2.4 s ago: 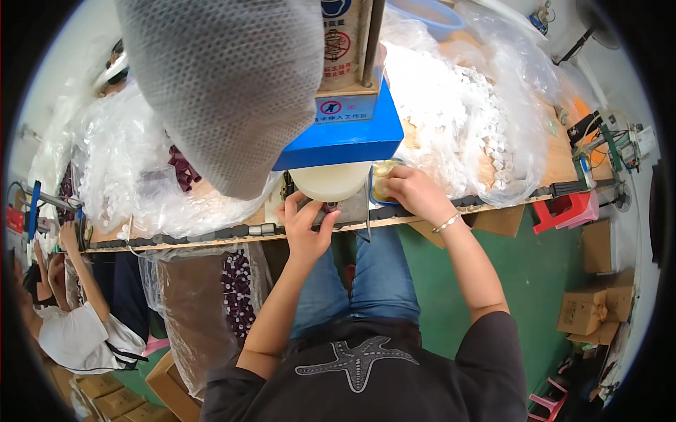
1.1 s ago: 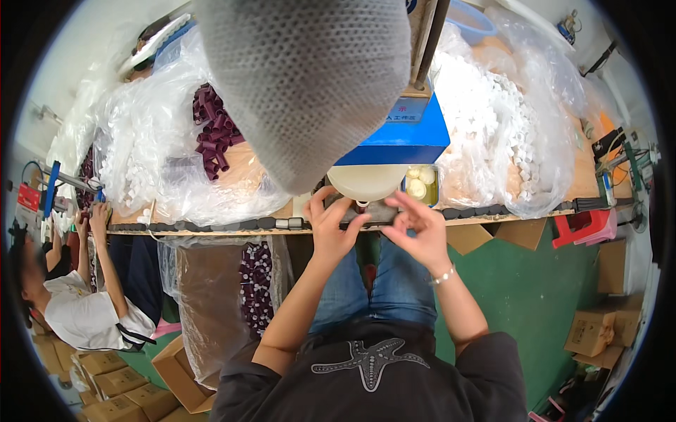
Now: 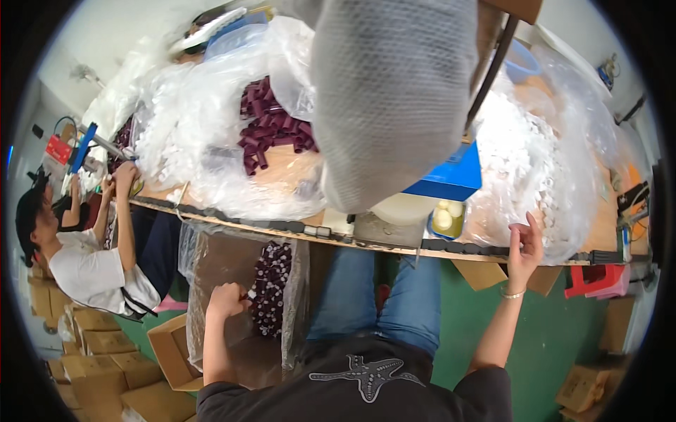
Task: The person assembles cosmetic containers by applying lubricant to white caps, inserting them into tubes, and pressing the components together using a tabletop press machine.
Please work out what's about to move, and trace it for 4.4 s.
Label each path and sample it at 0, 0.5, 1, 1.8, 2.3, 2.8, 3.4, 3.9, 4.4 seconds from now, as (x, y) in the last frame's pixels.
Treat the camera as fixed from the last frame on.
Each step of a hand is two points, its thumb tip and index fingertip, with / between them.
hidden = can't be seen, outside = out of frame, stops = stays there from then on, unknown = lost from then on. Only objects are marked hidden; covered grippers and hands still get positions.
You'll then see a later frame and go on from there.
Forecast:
white plastic cap: hidden hidden hidden hidden (512, 186) (464, 209) (388, 224) stops
purple tube: hidden hidden hidden hidden hidden hidden (277, 162) (356, 220) (365, 222)
left hand: (254, 301)/(247, 296) (305, 142)/(303, 130) (296, 158)/(291, 144) (289, 173)/(286, 158) (278, 170)/(274, 152) (275, 170)/(271, 152) (278, 175)/(272, 152) (359, 231)/(354, 208) (375, 233)/(371, 210)
right hand: (515, 229)/(526, 212) (508, 224)/(512, 214) (529, 228)/(530, 221) (508, 173)/(512, 168) (507, 189)/(522, 181) (465, 217)/(461, 199) (388, 229)/(395, 223) (389, 230)/(396, 225) (410, 254)/(419, 238)

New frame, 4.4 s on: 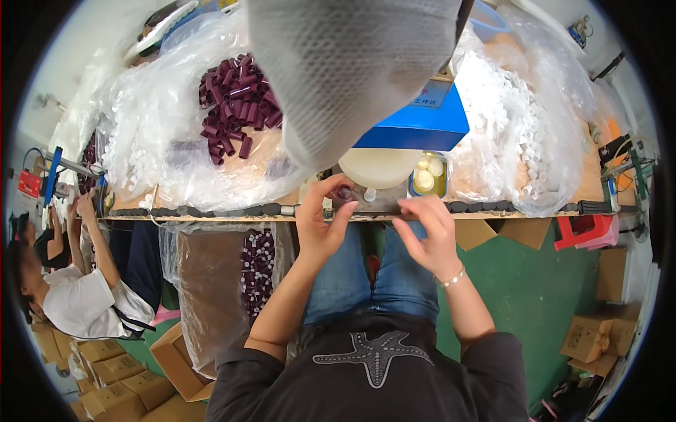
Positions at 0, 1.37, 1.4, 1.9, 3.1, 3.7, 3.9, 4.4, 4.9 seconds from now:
purple tube: (343, 193) (361, 198) (361, 197) (364, 194) (361, 194) (367, 193) stops
left hand: (355, 204)/(347, 180) (371, 207)/(368, 193) (371, 206)/(367, 193) (374, 202)/(369, 186) (367, 208)/(362, 184) (375, 201)/(371, 184) (371, 201)/(369, 186) (373, 202)/(368, 186) (373, 202)/(363, 184)
right hand: (396, 221)/(402, 202) (402, 260)/(403, 252) (401, 259)/(402, 251) (392, 263)/(393, 256) (538, 168)/(540, 163) (525, 158)/(525, 150) (504, 159)/(506, 156) (433, 182)/(434, 180) (445, 196)/(443, 194)

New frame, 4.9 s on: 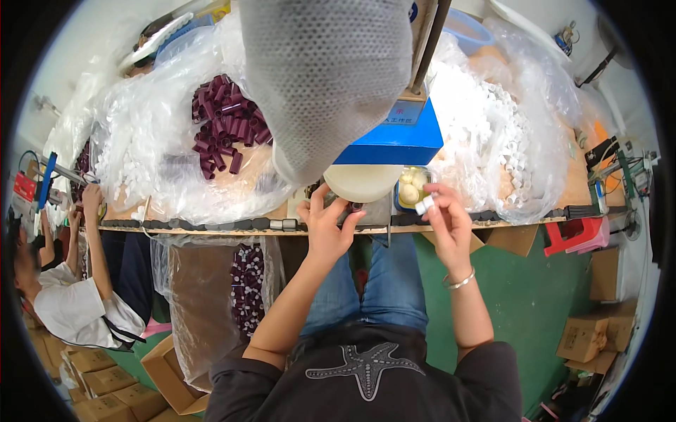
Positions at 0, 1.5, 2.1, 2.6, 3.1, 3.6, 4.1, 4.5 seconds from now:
white plastic cap: (425, 205) (394, 218) (386, 207) (398, 212) (380, 200) (374, 200) (387, 201) (394, 208)
right hand: (429, 208)/(428, 205) (401, 220)/(404, 197) (392, 211)/(396, 188) (405, 214)/(409, 195) (387, 202)/(392, 179) (383, 200)/(389, 175) (393, 205)/(399, 182) (400, 211)/(405, 190)

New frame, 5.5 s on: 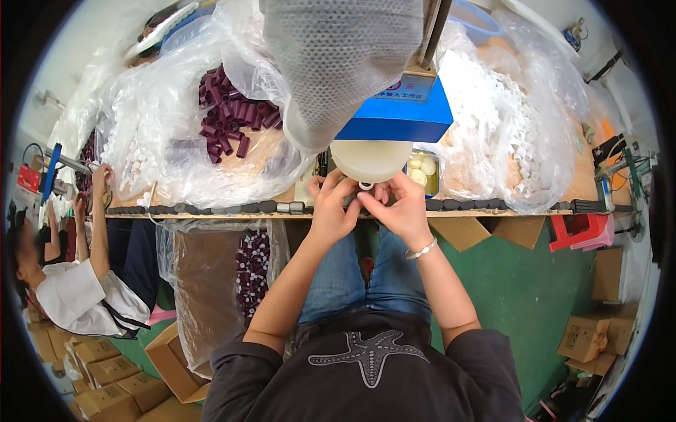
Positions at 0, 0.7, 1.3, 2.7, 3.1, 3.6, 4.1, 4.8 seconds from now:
purple tube: (362, 192) (364, 194) (274, 234) hidden hidden hidden hidden hidden
white plastic cap: (367, 185) (365, 185) (274, 229) hidden hidden hidden hidden hidden
purple tube: hidden hidden hidden (260, 177) (302, 205) (346, 210) (343, 187) (358, 192)
left hand: (361, 199)/(361, 179) (349, 205)/(342, 189) (288, 237)/(283, 220) (262, 192)/(258, 173) (298, 211)/(294, 190) (347, 217)/(341, 196) (364, 184)/(357, 168) (367, 197)/(364, 183)
right hand: (366, 198)/(371, 179) (373, 277)/(373, 257) (416, 236)/(416, 227) (367, 194)/(365, 186) (376, 202)/(384, 190) (372, 241)/(375, 215) (528, 177)/(532, 175) (514, 171)/(523, 174)

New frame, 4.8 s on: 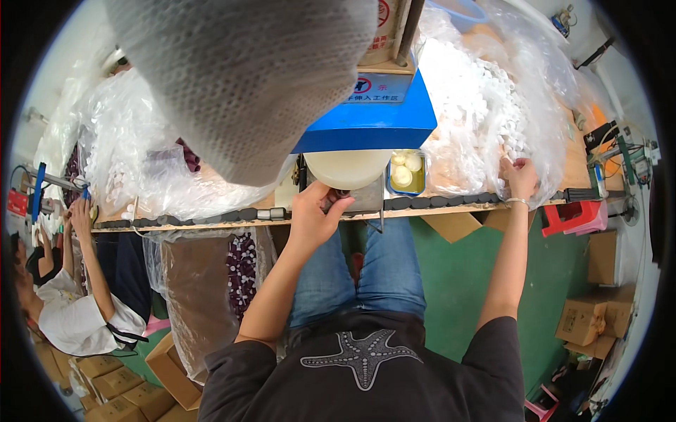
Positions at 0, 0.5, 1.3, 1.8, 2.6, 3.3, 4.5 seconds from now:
white plastic cap: hidden hidden (408, 159) (347, 190) (336, 192) hidden hidden
left hand: (349, 199)/(345, 184) (344, 203)/(344, 185) (348, 202)/(346, 185) (346, 202)/(346, 182) (349, 202)/(343, 182) (223, 295)/(212, 295) (210, 168)/(207, 152)
right hand: (504, 161)/(513, 163) (507, 164)/(515, 160) (402, 169)/(400, 152) (344, 201)/(351, 184) (471, 149)/(471, 145) (473, 119)/(475, 114) (397, 191)/(406, 173)

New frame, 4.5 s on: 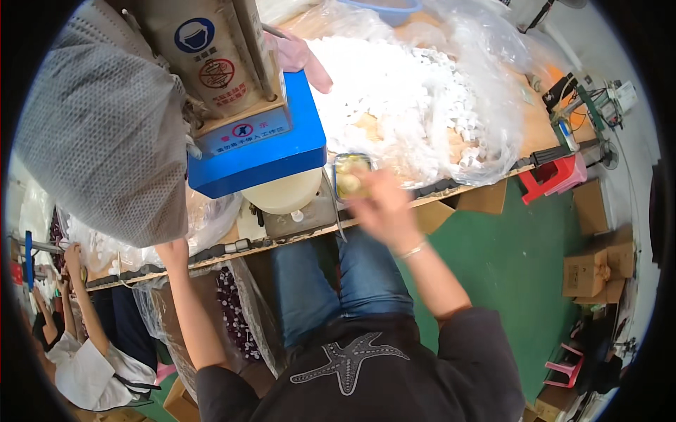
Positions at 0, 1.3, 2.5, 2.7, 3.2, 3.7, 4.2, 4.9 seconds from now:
purple tube: hidden (300, 214) (302, 212) (301, 214) (302, 215) (299, 216) (263, 256) hidden
white plastic cap: hidden hidden (358, 189) (314, 208) (302, 209) (299, 210) (263, 251) hidden
left hand: (178, 211)/(172, 196) (308, 218)/(302, 202) (310, 220)/(304, 208) (309, 219)/(304, 204) (305, 224)/(300, 205) (301, 223)/(287, 207) (268, 264)/(262, 251) (188, 191)/(179, 183)
right hand: (352, 199)/(356, 180) (461, 145)/(461, 144) (363, 191)/(364, 187) (322, 204)/(324, 178) (313, 230)/(315, 198) (385, 240)/(383, 226) (389, 111)/(387, 104) (381, 116)/(384, 112)

